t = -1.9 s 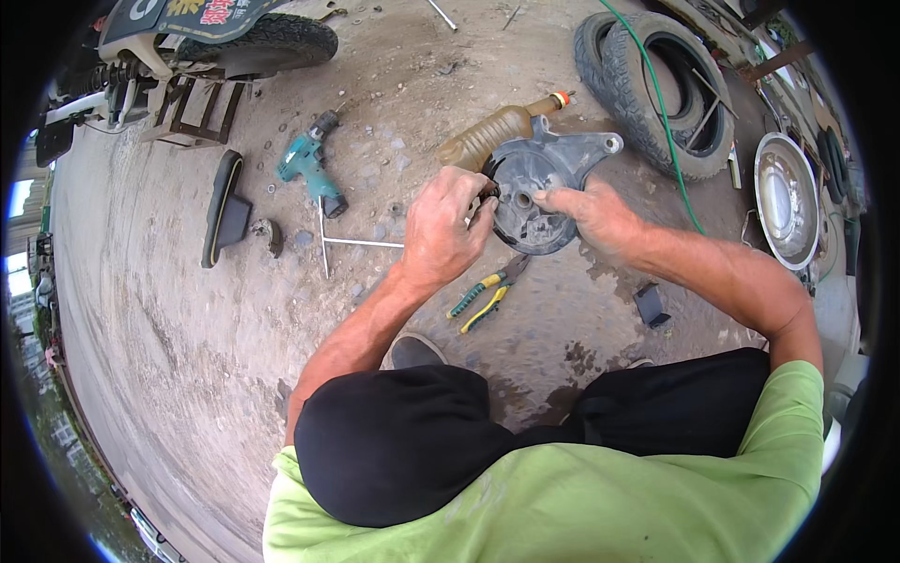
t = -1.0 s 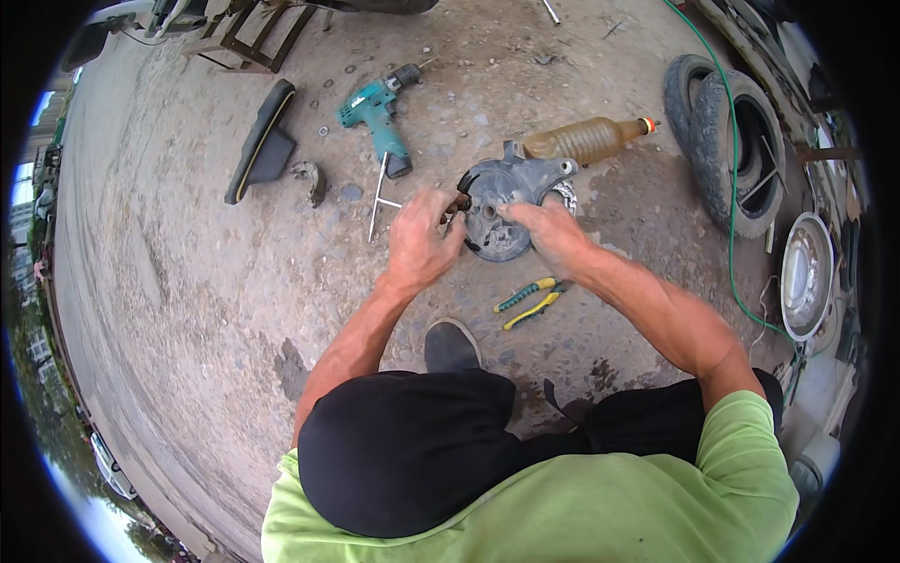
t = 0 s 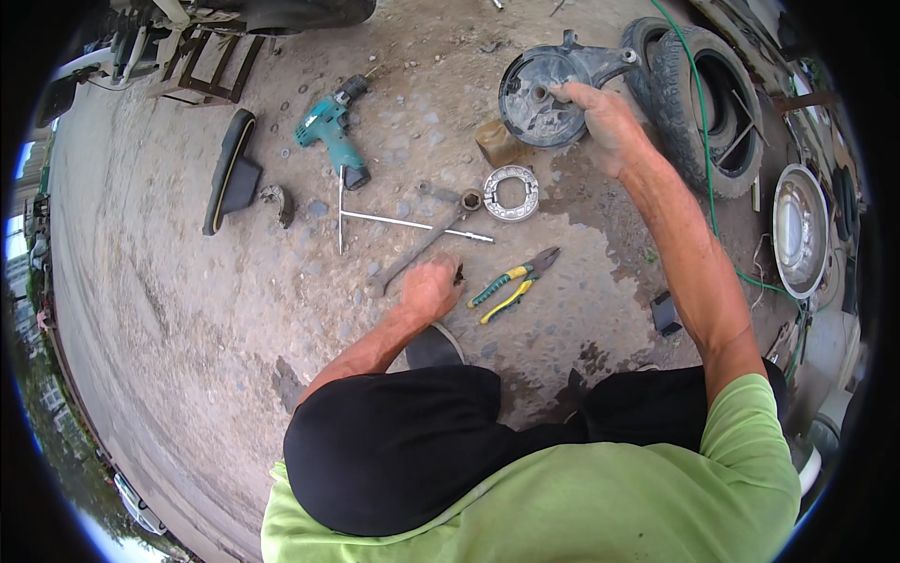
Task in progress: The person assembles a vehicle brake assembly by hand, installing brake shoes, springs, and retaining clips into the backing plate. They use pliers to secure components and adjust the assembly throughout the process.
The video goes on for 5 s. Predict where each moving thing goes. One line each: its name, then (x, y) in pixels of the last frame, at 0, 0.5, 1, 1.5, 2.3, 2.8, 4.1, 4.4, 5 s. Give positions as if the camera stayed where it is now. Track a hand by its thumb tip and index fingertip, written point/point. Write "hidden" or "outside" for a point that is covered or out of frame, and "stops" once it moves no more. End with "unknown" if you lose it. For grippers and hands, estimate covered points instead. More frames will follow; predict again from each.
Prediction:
grey brake backing plate: (546, 96) (541, 117) (531, 123) (522, 152) (504, 131) (440, 196) (450, 159) (456, 172) (461, 167)
short metal brake lever arm: (440, 194) (438, 197) (414, 148) (455, 160) (447, 178) (379, 185) (395, 192) (393, 191) (423, 193)
left hand: (464, 282)/(450, 273) (429, 202)/(432, 183) (412, 155)/(421, 162) (438, 158)/(446, 180) (432, 176)/(446, 185) (369, 164)/(381, 181) (383, 163)/(392, 170) (385, 162)/(393, 170) (379, 150)/(396, 159)
right hand: (552, 87)/(539, 90) (549, 108)/(537, 109) (545, 115)/(528, 115) (538, 141)/(517, 139) (522, 124)/(506, 113) (497, 219)/(474, 163) (476, 197)/(471, 169) (479, 180)/(464, 187) (481, 188)/(475, 196)

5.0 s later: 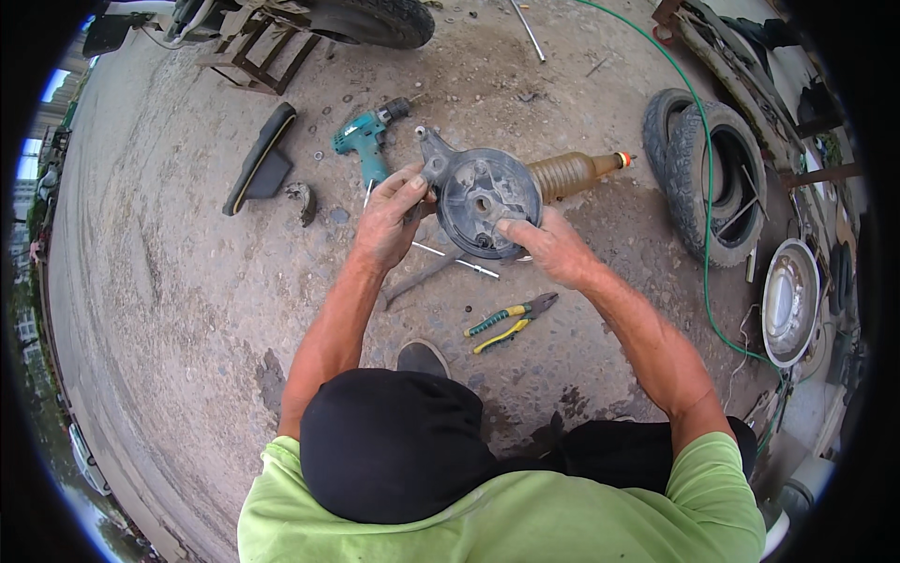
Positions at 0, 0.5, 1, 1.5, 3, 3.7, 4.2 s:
grey brake backing plate: (487, 203) (501, 181) (513, 175) (516, 174) (505, 170) (506, 160) (499, 189)
short metal brake lever arm: (447, 220) (473, 227) (485, 221) (483, 213) (483, 218) (447, 213) hidden
left hand: (416, 172)/(429, 184) (467, 224)/(460, 246) (473, 220)/(487, 249) (469, 209)/(476, 244) (474, 217)/(492, 255) (438, 212)/(449, 245) (414, 232)/(404, 233)
right hand: (502, 225)/(493, 232) (516, 203)/(505, 208) (516, 202)/(504, 202) (514, 205)/(504, 198) (500, 207)/(498, 200) (504, 193)/(503, 192) (511, 224)/(514, 194)

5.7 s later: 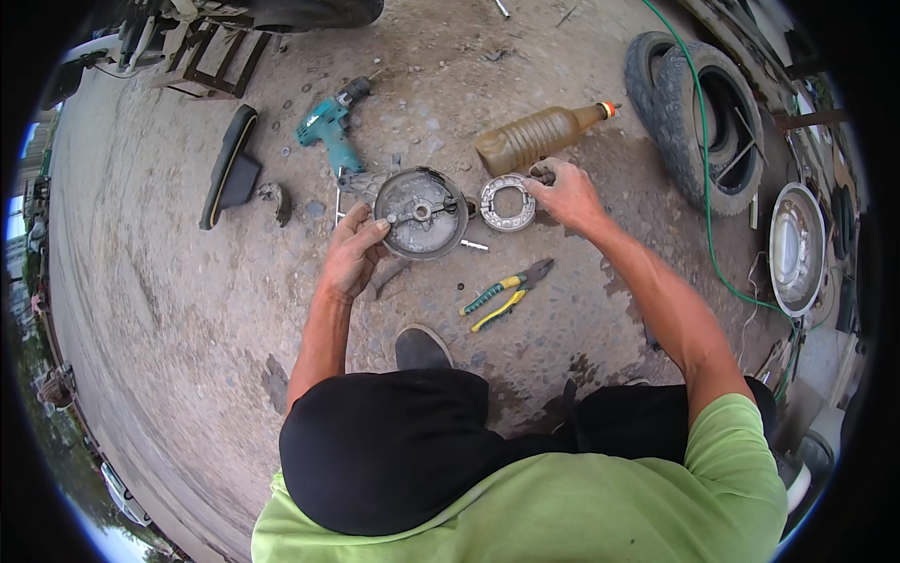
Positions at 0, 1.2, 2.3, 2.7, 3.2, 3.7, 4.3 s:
grey brake backing plate: (420, 214) (471, 229) stops
shiny silver brake shoe pair: (508, 203) (529, 201) (484, 248) (477, 261) (469, 252) (455, 234) (427, 162)
left hand: (385, 218)/(388, 204) (449, 219)/(446, 207) (465, 248)/(450, 242) (457, 260)/(442, 263) (457, 254)/(446, 261) (456, 242)/(461, 236) (407, 172)/(418, 165)
right hand: (526, 184)/(538, 174) (525, 170)/(518, 172) (489, 237)/(501, 222) (482, 251)/(496, 240) (477, 240)/(487, 228) (458, 218)/(470, 203) (429, 153)/(411, 139)

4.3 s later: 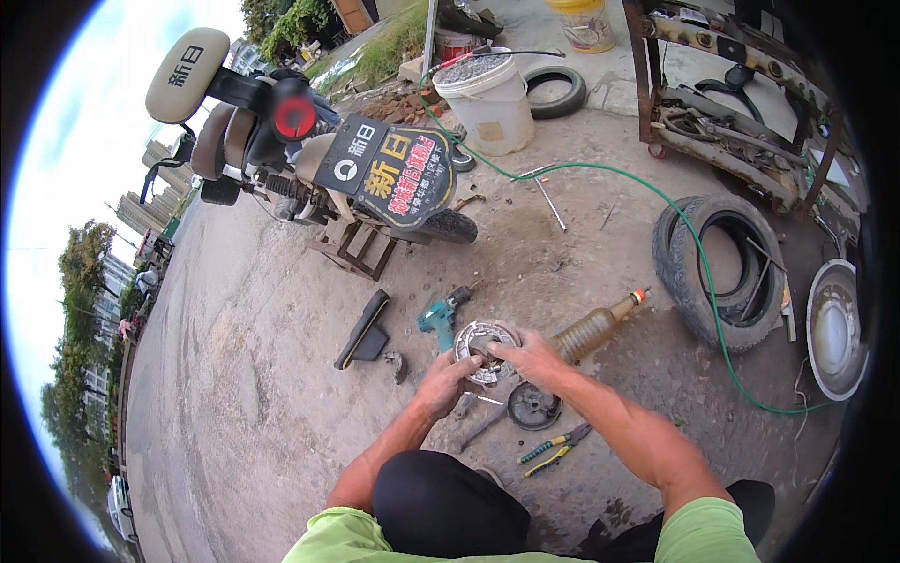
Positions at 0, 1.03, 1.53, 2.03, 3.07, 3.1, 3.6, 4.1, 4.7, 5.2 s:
shiny silver brake shoe pair: (487, 352) (545, 261) (571, 231) (536, 302) (523, 304) (522, 304) (533, 304) (527, 309) (530, 324) (528, 347)
left hand: (478, 357)/(487, 353) (514, 252)/(533, 272) (531, 212)/(552, 224) (526, 307)/(528, 301) (511, 310)/(512, 293) (510, 310)/(514, 295) (530, 316)/(533, 298) (520, 322)/(523, 301) (523, 337)/(519, 309) (524, 353)/(521, 335)
right hand: (491, 346)/(485, 337) (566, 250)/(552, 259) (595, 219)/(577, 226) (554, 293)/(541, 296) (545, 293)/(538, 297) (544, 294)/(537, 298) (547, 292)/(537, 296) (543, 301)/(534, 301) (539, 320)/(535, 310) (538, 354)/(532, 347)

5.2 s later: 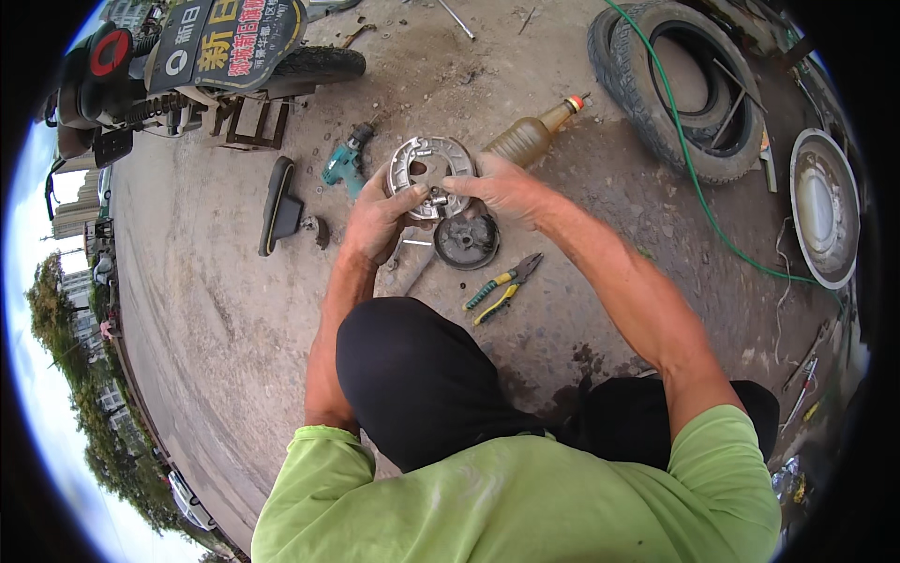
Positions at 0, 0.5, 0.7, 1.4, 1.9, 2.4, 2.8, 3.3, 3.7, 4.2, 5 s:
shiny silver brake shoe pair: (430, 177) (450, 235) (450, 236) (441, 234) (420, 236) (421, 234) (418, 228) (407, 238) (405, 261) (361, 281) (344, 293)
worn dark brake shoe pair: (316, 229) (316, 229) (316, 229) (299, 228) (261, 262) (305, 268) (307, 277) stops
left hand: (423, 187)/(421, 164) (447, 252)/(442, 241) (436, 252)/(439, 242) (305, 236)/(307, 231) (268, 276)/(266, 267) (285, 275)/(296, 268) (302, 289)/(308, 291) (371, 263)/(380, 254) (378, 252)/(394, 234) (337, 277)/(352, 266) (325, 296)/(334, 285)
right hand: (442, 184)/(438, 176) (463, 234)/(466, 212) (455, 236)/(458, 218) (435, 235)/(440, 221) (413, 236)/(417, 225) (414, 232)/(415, 223) (411, 226)/(412, 218) (399, 239)/(410, 230) (395, 262)/(410, 253) (390, 262)/(400, 258) (396, 258)/(406, 258)

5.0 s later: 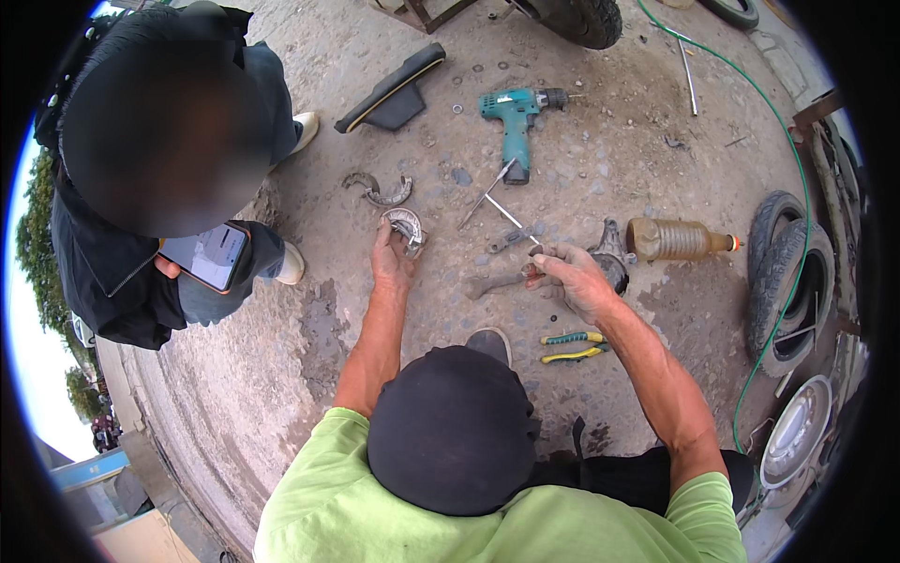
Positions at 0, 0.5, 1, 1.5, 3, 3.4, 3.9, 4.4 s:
shiny silver brake shoe pair: (405, 231) (412, 232) (513, 261) (579, 277) (588, 302) (586, 316) stops
left hand: (381, 220)/(400, 215) (389, 218)/(411, 216) (506, 232)/(513, 226) (554, 275)/(568, 269) (578, 298)/(583, 289) (578, 315)/(584, 302) (576, 312)/(580, 303) (575, 302)/(582, 297)
right hand: (537, 259)/(531, 258) (539, 258)/(533, 259) (531, 266)/(529, 263) (594, 276)/(586, 270) (599, 293)/(588, 288) (598, 303)/(597, 297) stops

